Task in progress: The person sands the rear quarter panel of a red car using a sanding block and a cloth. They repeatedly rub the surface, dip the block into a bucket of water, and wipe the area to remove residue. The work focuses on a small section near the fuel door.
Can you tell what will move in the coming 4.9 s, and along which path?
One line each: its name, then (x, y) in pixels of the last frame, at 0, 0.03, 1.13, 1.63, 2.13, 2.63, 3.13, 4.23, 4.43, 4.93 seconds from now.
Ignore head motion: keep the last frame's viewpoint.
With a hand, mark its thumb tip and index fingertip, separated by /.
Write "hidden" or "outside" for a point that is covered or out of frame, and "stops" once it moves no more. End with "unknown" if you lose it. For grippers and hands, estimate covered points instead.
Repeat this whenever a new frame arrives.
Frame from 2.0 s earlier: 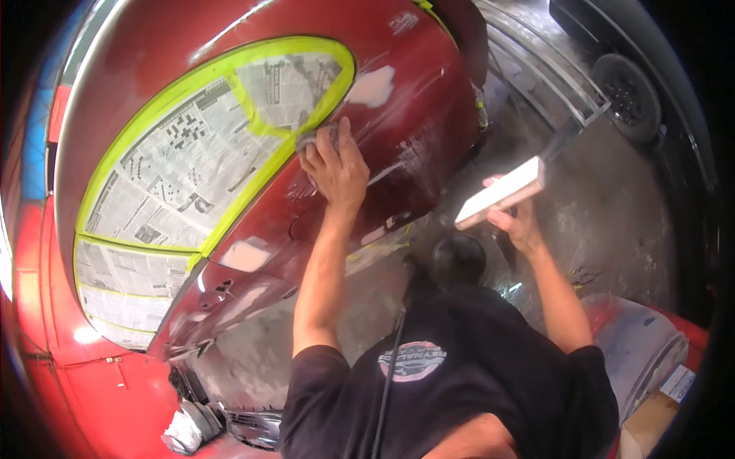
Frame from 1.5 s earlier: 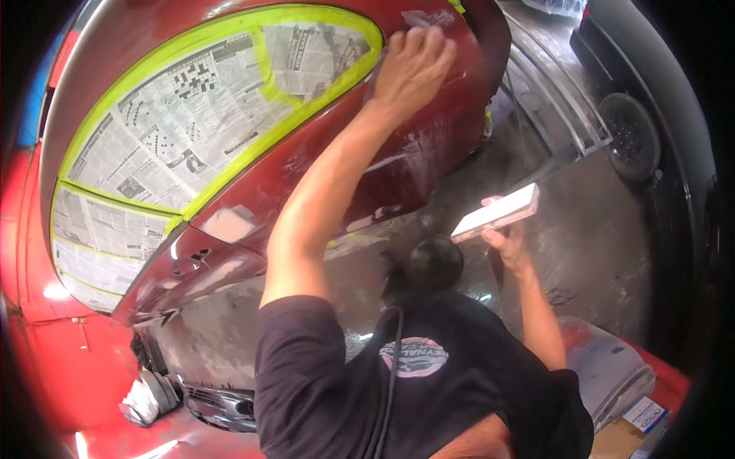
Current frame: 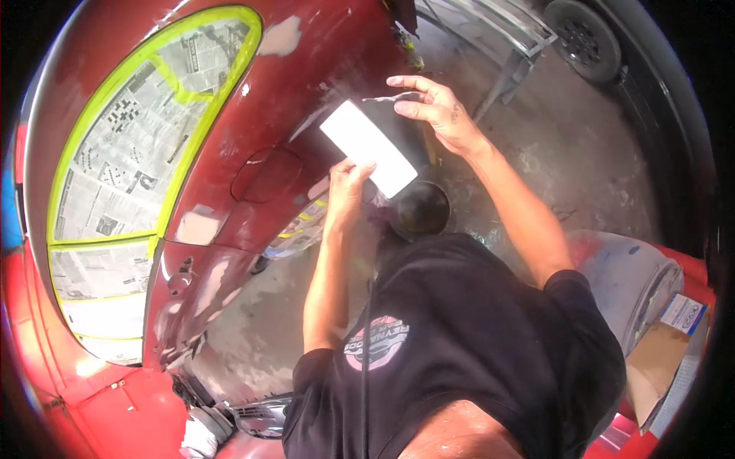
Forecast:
white rectangular sanding block: (369, 148) (365, 148) (348, 148) (309, 160) (300, 146) (245, 175) (234, 165) (238, 168) stops
purple cloth: (380, 207) (377, 204) (374, 197) (346, 206) (316, 192) hidden hidden hidden hidden hidden
dark sandpaper sheet with yellow backing: (400, 124) (398, 124) (405, 105) (349, 106) (307, 100) (317, 58) (320, 41) (315, 47) (307, 59) (306, 57)
left hand: (371, 163)/(376, 158) (369, 162)/(373, 156) (353, 163)/(354, 153) (322, 171)/(321, 160) (307, 161)/(313, 154) (260, 187)/(252, 164) (246, 174)/(239, 158) (252, 178)/(244, 163) stops
right hand: (399, 106)/(390, 89) (402, 109)/(392, 89) (439, 111)/(437, 93) (407, 81)/(381, 56) (308, 90)/(317, 72) (294, 38)/(305, 35) (292, 23)/(304, 20) (298, 29)/(295, 28) (292, 34)/(293, 35) (290, 35)/(289, 35)

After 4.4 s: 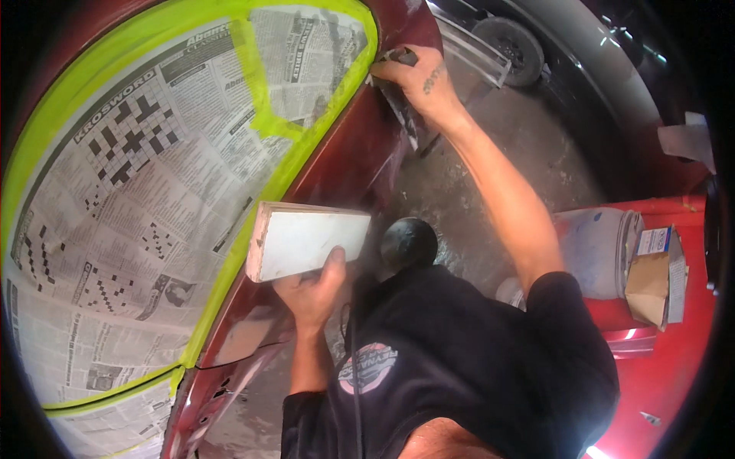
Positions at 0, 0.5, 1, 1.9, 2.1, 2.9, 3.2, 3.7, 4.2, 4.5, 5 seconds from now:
white rectangular sanding block: (308, 241) (308, 237) (305, 235) (308, 232) (307, 231) (312, 232) (314, 230) (317, 229) (318, 229) stops
dark sandpaper sheet with yellow backing: (397, 101) (398, 98) (399, 92) (394, 105) (394, 100) (394, 108) (397, 101) (393, 108) (391, 114) (391, 116) (393, 105)
left hand: (335, 251)/(318, 233) (335, 250)/(319, 233) (334, 249)/(319, 234) (336, 247)/(321, 231) (334, 246)/(321, 231) (338, 248)/(324, 232) (339, 248)/(326, 231) (339, 247)/(327, 231) (342, 249)/(329, 233) (343, 248)/(331, 234) (345, 246)/(335, 235)
right hand: (382, 67)/(375, 68) (381, 67)/(372, 67) (379, 67)/(370, 65) (375, 76)/(364, 72) (373, 69)/(367, 67) (376, 74)/(365, 73) (380, 65)/(376, 66) (376, 74)/(369, 71) (371, 81)/(368, 78) (374, 77)/(368, 74) (375, 76)/(367, 73)

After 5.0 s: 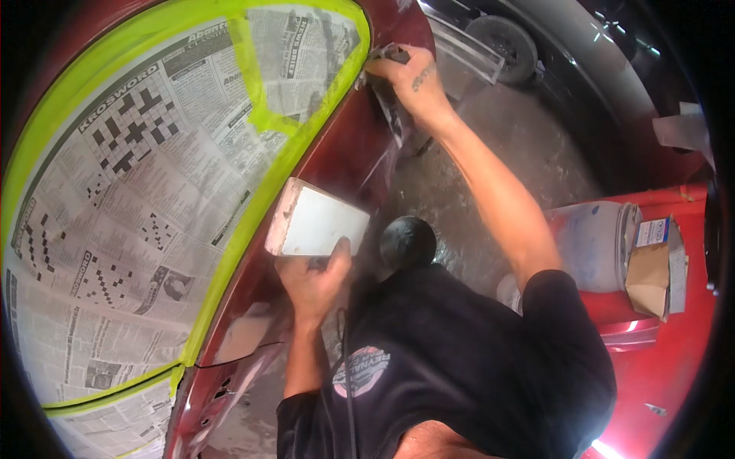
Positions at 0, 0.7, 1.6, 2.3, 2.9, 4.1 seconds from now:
white rectangular sanding block: (317, 219) (319, 218) (314, 229) (300, 240) (298, 243) (313, 244)
dark sandpaper sheet with yellow backing: (386, 101) (376, 126) (384, 144) (392, 95) (388, 91) (384, 112)
left hand: (342, 241)/(332, 230) (343, 240)/(335, 230) (343, 253)/(332, 238) (326, 260)/(315, 245) (323, 259)/(311, 247) (334, 263)/(324, 249)
right hand: (367, 73)/(360, 71) (361, 89)/(350, 84) (368, 92)/(356, 96) (378, 58)/(378, 62) (375, 71)/(368, 67) (373, 78)/(366, 75)

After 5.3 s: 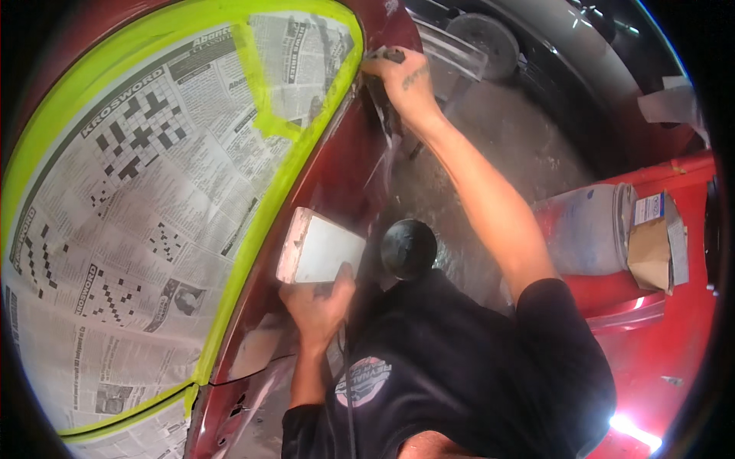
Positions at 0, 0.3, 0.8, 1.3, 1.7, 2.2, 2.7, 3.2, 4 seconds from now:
white rectangular sanding block: (322, 247) (322, 246) (324, 242) (323, 240) (323, 242) (326, 246) (327, 244) (326, 243) (326, 232)
dark sandpaper sheet with yellow backing: (378, 100) (378, 101) (380, 101) (376, 107) (371, 117) (370, 121) (375, 109) (379, 82) (361, 141)
right hand: (364, 73)/(357, 70) (369, 76)/(356, 73) (368, 68)/(361, 67) (365, 71)/(365, 71) (362, 73)/(368, 73) (364, 81)/(362, 78) (363, 77)/(360, 76) (367, 53)/(373, 50) (353, 96)/(351, 94)

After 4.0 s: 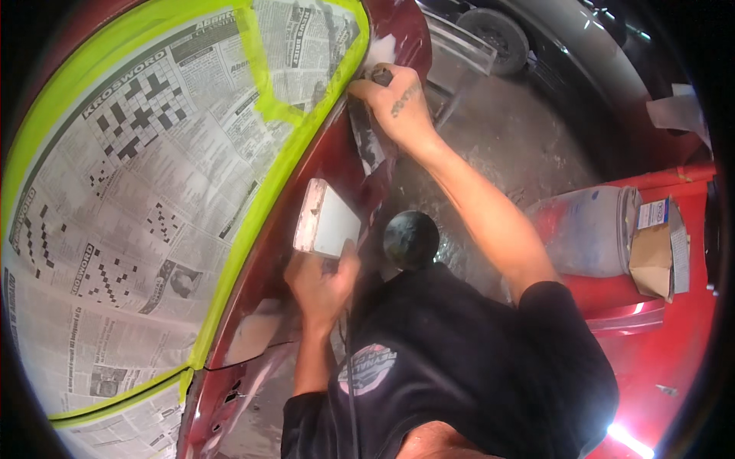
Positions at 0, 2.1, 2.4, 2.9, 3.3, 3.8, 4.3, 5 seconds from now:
white rectangular sanding block: (326, 219) (360, 351) (356, 349) (394, 352) (411, 348) (387, 355) (381, 358) (379, 352)
dark sandpaper sheet with yellow backing: (365, 129) (315, 115) (337, 94) (332, 83) (259, 172) (220, 247) (221, 267) (213, 275)
left hand: (345, 244)/(338, 233) (369, 353)/(369, 353) (362, 350)/(361, 351) (400, 352)/(403, 354) (417, 348)/(419, 349) (394, 354)/(399, 356) (387, 357)/(391, 358) (384, 352)/(386, 352)
right hand: (357, 83)/(356, 81) (297, 196)/(285, 193) (314, 170)/(297, 170) (307, 160)/(298, 161) (263, 246)/(251, 248) (237, 305)/(227, 305) (232, 326)/(220, 325) (226, 328)/(222, 328)

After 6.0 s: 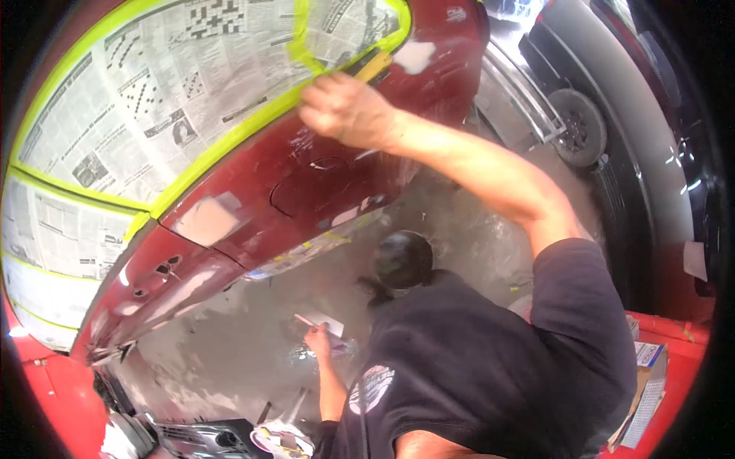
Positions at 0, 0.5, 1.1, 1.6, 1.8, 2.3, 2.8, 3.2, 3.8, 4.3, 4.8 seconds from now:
white rectangular sanding block: (320, 324) (329, 343) (323, 351) (322, 346) (322, 348) (315, 343) (321, 340) (320, 339) (317, 327) (322, 328) (319, 318)
purple cloth: (335, 342) (351, 359) (345, 364) (343, 361) (344, 361) (337, 358) (344, 354) (343, 354) (336, 344) hidden hidden
dark sandpaper sheet with yellow backing: (373, 68) (352, 81) (259, 118) (249, 141) (211, 163) (206, 156) (233, 142) (292, 108) (342, 89) (428, 62) (416, 89)
left hand: (322, 323)/(322, 327) (334, 345)/(335, 348) (329, 353)/(331, 356) (329, 349)/(329, 351) (328, 352)/(329, 354) (321, 347)/(321, 351) (328, 345)/(330, 348) (328, 343)/(329, 348) (323, 329)/(323, 333) (328, 331)/(326, 335) (322, 320)/(321, 322)
right hand: (327, 115)/(321, 109) (303, 128)/(295, 121) (238, 175)/(229, 172) (216, 195)/(212, 188) (194, 210)/(191, 207) (192, 207)/(188, 203) (198, 202)/(197, 196) (248, 162)/(242, 159) (291, 137)/(288, 133) (375, 89)/(365, 79) (407, 95)/(401, 84)

